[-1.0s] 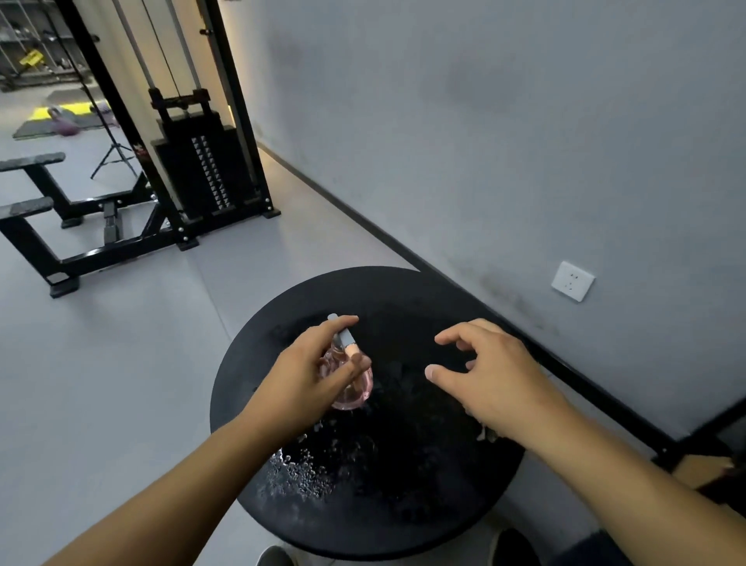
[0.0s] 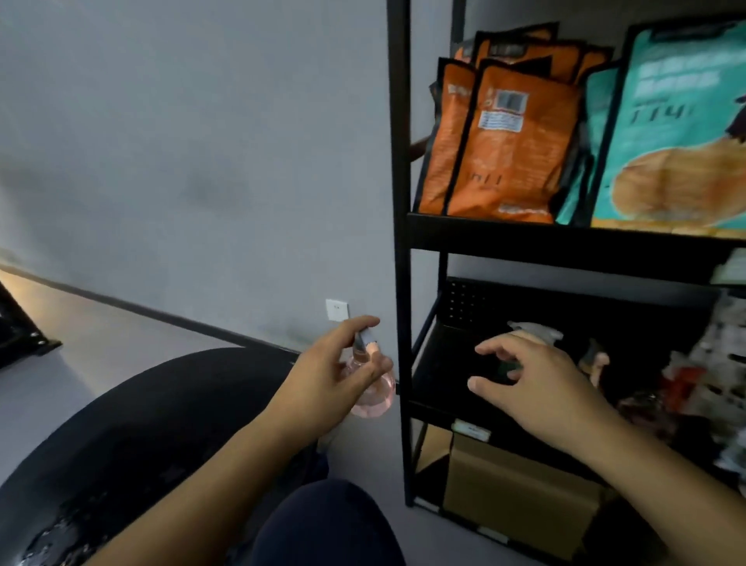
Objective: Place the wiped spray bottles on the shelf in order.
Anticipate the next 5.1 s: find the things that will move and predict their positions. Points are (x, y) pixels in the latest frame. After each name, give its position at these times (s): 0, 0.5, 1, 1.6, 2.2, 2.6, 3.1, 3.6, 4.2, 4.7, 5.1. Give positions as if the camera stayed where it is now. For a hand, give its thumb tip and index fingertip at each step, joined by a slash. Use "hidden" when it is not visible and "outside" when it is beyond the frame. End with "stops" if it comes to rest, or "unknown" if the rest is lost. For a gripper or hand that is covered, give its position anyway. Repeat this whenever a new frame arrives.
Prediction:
pink spray bottle with peach trigger: (371, 380) (469, 374) (480, 364) (477, 356) (472, 359) (470, 357) (466, 354) stops
green spray bottle with white trigger: (519, 356) (519, 356) (519, 356) (519, 356) (519, 356) (512, 359) (506, 357) stops
left hand: (386, 356)/(381, 318) (487, 349)/(480, 321) (497, 339)/(490, 317) (495, 354)/(470, 308) (484, 370)/(464, 346) (477, 361)/(461, 337) (469, 365)/(452, 334) (470, 365)/(451, 337) (468, 363)/(449, 335) (468, 361)/(446, 333) (472, 372)/(451, 342)
right hand: (468, 378)/(472, 347) (577, 400)/(583, 372) (553, 402)/(560, 379) (532, 406)/(542, 384) (527, 385)/(546, 366) (514, 376)/(534, 364) (497, 376)/(523, 361) (496, 375)/(519, 351) (496, 369)/(514, 347) (496, 369)/(515, 343) (501, 378)/(526, 351)

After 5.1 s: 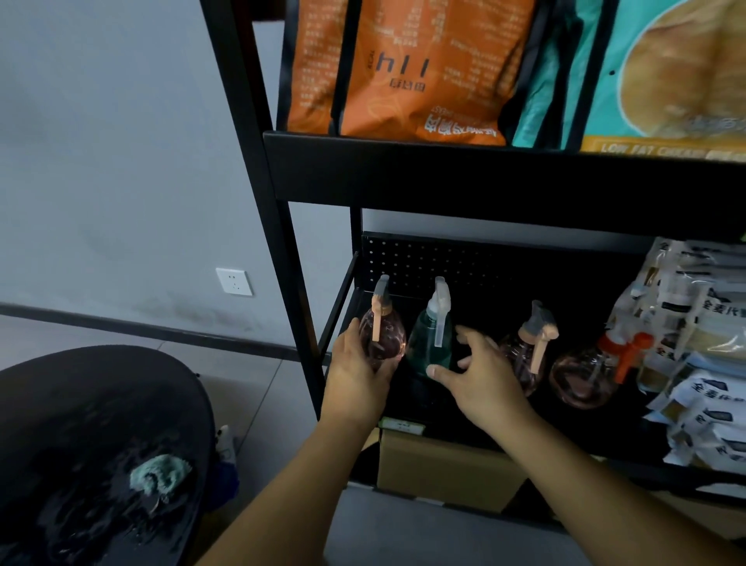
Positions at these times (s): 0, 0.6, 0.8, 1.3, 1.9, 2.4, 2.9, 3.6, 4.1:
pink spray bottle with peach trigger: (527, 352) (527, 352) (527, 352) (527, 352) (526, 352) (521, 347) (511, 342) (502, 338) (497, 337)
pink spray bottle with red trigger: (592, 370) (592, 370) (592, 370) (592, 370) (592, 366) (574, 360) (560, 354) (548, 349) (543, 347)
left hand: (396, 358)/(368, 321) (442, 409)/(414, 358) (485, 415)/(451, 361) (524, 395)/(490, 345) (540, 380)/(500, 339) (532, 373)/(494, 326) (516, 366)/(484, 325) (507, 364)/(473, 321) (503, 364)/(471, 325)
right hand: (430, 362)/(458, 322) (534, 427)/(560, 379) (569, 427)/(597, 385) (595, 409)/(626, 380) (583, 385)/(614, 360) (571, 378)/(605, 345) (556, 371)/(585, 343) (545, 369)/(568, 336) (544, 368)/(560, 334)

